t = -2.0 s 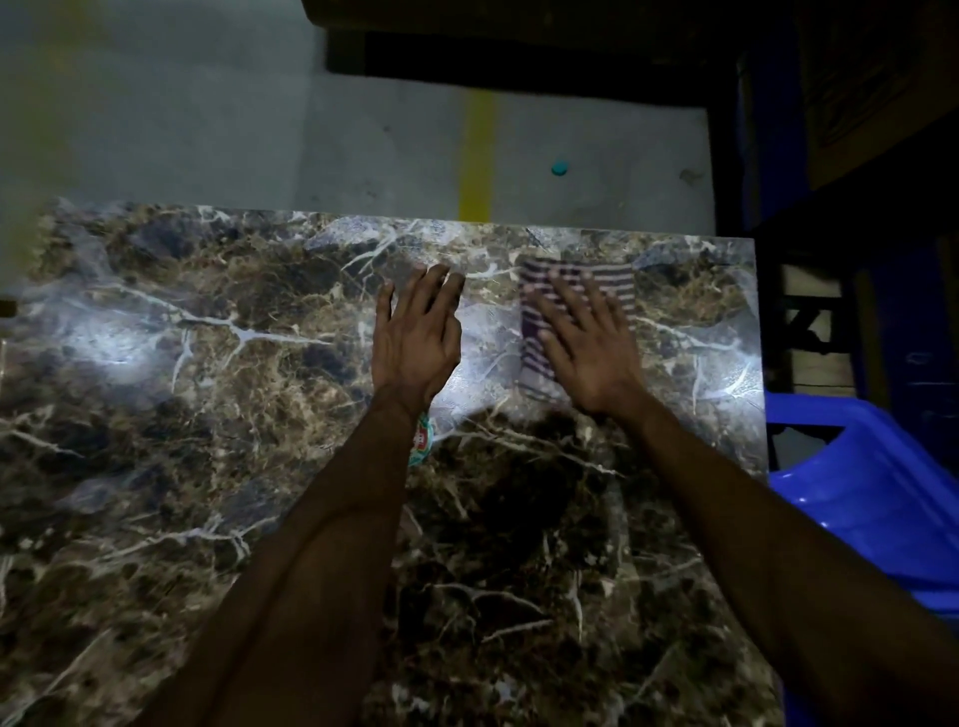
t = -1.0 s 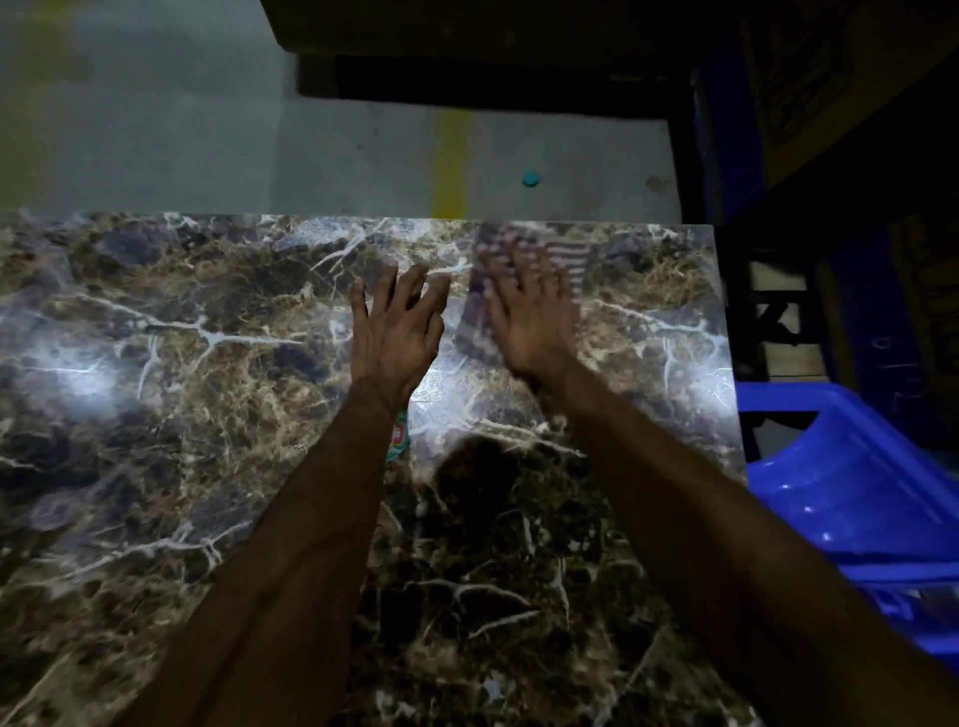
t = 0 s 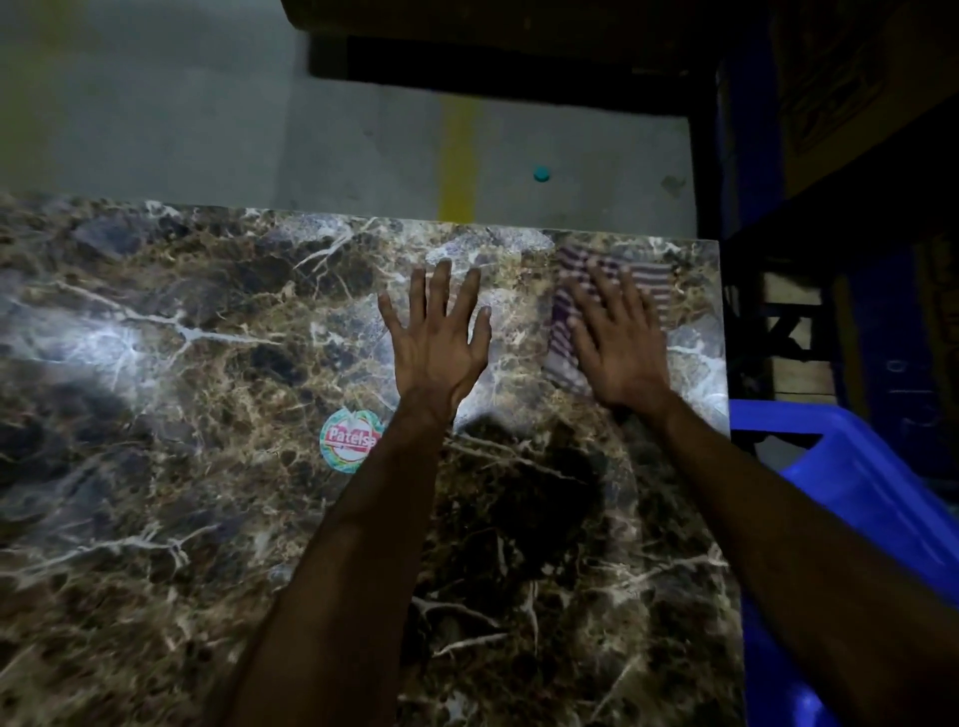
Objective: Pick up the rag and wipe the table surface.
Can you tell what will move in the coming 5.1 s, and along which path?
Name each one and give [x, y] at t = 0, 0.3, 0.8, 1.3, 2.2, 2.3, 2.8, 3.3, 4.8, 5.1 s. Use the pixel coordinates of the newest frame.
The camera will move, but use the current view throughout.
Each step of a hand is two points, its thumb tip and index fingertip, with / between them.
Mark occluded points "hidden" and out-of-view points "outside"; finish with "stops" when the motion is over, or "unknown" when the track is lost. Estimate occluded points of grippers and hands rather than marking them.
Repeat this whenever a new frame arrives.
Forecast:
purple and white checked rag: [607, 318] [554, 271] [612, 295] [585, 365] [672, 358] [672, 322] [677, 363] [618, 274] [692, 468] [695, 547]
left hand: [480, 311]/[467, 270] [478, 315]/[469, 272] [486, 316]/[486, 277] [492, 322]/[489, 280] [536, 332]/[514, 300] [554, 332]/[539, 297] [564, 336]/[569, 299] [557, 328]/[548, 294] [573, 370]/[561, 332] [596, 501]/[586, 452]
right hand: [578, 317]/[576, 274] [515, 268]/[521, 226] [585, 288]/[590, 246] [554, 366]/[551, 321] [642, 356]/[646, 312] [642, 319]/[649, 278] [647, 362]/[646, 317] [586, 259]/[587, 218] [661, 461]/[701, 422] [669, 547]/[701, 499]

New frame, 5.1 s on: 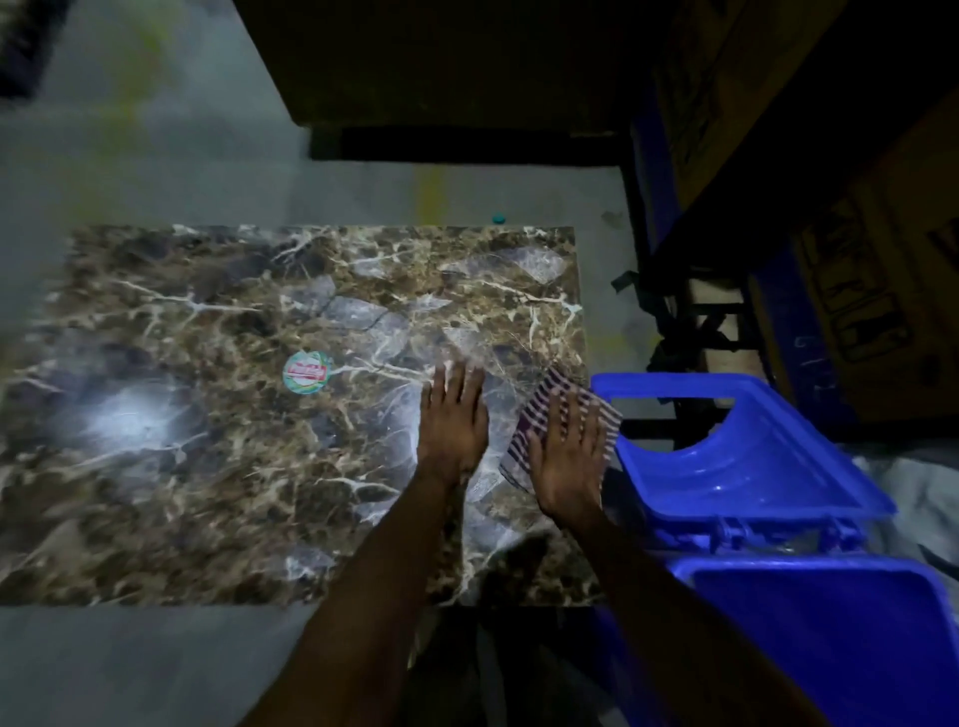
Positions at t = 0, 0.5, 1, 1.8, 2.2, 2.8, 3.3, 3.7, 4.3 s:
purple and white checked rag: [562, 435] [571, 452] [577, 488] [603, 530] [536, 701] outside outside outside outside
left hand: [482, 402]/[475, 369] [537, 461]/[529, 453] [554, 477]/[538, 474] [590, 539]/[584, 526] [480, 695]/[479, 635] outside outside outside outside
right hand: [540, 434]/[566, 400] [543, 480]/[551, 445] [548, 495]/[550, 454] [614, 528]/[612, 504] [567, 661]/[604, 716] outside outside outside outside

